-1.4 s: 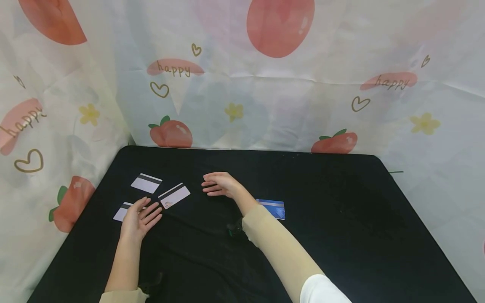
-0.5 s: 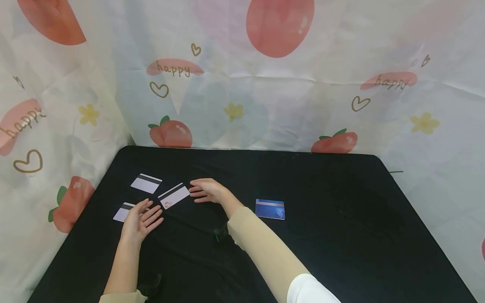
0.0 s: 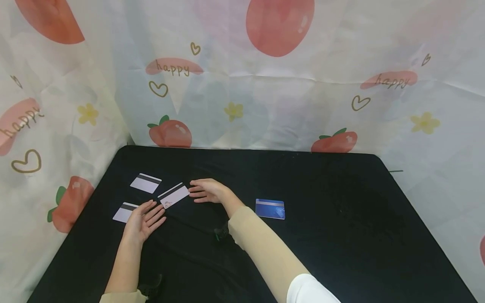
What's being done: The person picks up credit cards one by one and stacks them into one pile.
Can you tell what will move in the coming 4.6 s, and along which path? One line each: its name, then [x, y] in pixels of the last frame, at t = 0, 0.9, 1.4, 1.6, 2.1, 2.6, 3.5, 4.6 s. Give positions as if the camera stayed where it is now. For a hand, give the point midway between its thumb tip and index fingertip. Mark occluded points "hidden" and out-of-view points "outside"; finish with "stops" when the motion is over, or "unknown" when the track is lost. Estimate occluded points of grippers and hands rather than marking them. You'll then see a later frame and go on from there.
white card with black stripe and red logo: [174, 196] [175, 196] [177, 197] [176, 197] [177, 196] [177, 194] [188, 191] [213, 190]
left hand: [164, 198] [170, 201] [172, 201] [172, 202] [173, 203] [175, 202] [185, 198] [209, 195]
right hand: [200, 183] [204, 181] [203, 185] [203, 186] [200, 189] [200, 190] [211, 188] [235, 191]

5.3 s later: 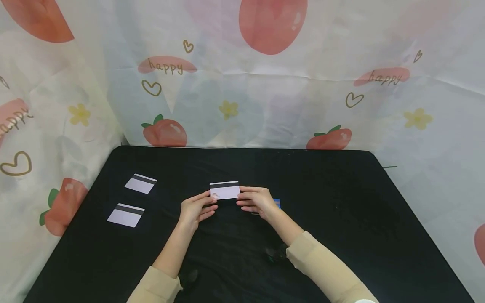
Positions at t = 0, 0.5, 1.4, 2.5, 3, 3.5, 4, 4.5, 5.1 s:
white card with black stripe and red logo: [224, 190] [237, 192] [255, 197] [268, 204] stops
left hand: [221, 194] [234, 195] [251, 200] [264, 205] stops
right hand: [247, 192] [259, 193] [277, 199] [289, 207] stops

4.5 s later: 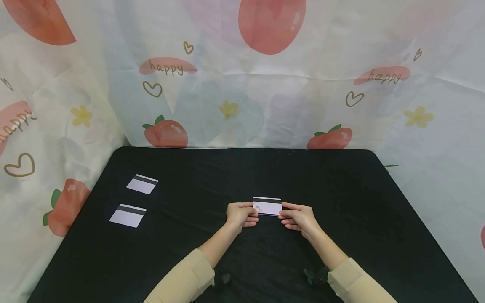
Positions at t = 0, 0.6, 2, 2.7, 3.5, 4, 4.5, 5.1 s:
left hand: [264, 206] [264, 207] [264, 207] [251, 200] [190, 191] [161, 192] [128, 197] [104, 203]
right hand: [290, 208] [290, 208] [289, 207] [296, 198] [269, 192] [244, 193] [219, 196] [192, 204]

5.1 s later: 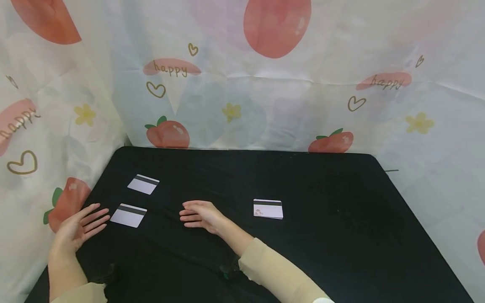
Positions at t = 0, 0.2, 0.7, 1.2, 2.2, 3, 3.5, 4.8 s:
plain white card with black stripe: [129, 215] [129, 215] [129, 215] [129, 215] [134, 216] [132, 217] [133, 215] [144, 200]
left hand: [105, 203] [103, 205] [102, 207] [103, 208] [114, 209] [123, 216] [128, 219] [138, 205]
right hand: [194, 206] [187, 209] [175, 211] [169, 212] [163, 211] unknown

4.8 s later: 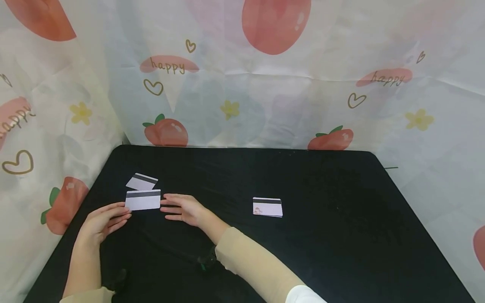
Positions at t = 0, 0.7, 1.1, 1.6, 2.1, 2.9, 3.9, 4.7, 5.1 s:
plain white card with black stripe: [142, 199] [165, 191] [178, 189] [192, 189] [208, 190] [234, 194] [259, 201] [267, 205] [268, 206]
left hand: [136, 204] [159, 198] [172, 196] [186, 194] [203, 195] [229, 197] [255, 203] [264, 206] [264, 207]
right hand: [174, 197] [190, 190] [202, 188] [215, 188] [231, 190] [257, 195] [281, 203] [290, 207] [290, 207]

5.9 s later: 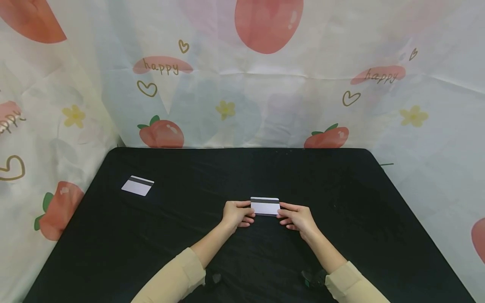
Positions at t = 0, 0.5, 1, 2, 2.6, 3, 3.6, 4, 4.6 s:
left hand: [262, 206] [261, 206] [261, 207] [261, 206] [238, 196] [207, 179] [164, 170] [142, 170] [125, 171]
right hand: [287, 207] [287, 206] [287, 206] [288, 207] [293, 193] [280, 185] [252, 178] [236, 178] [212, 181]

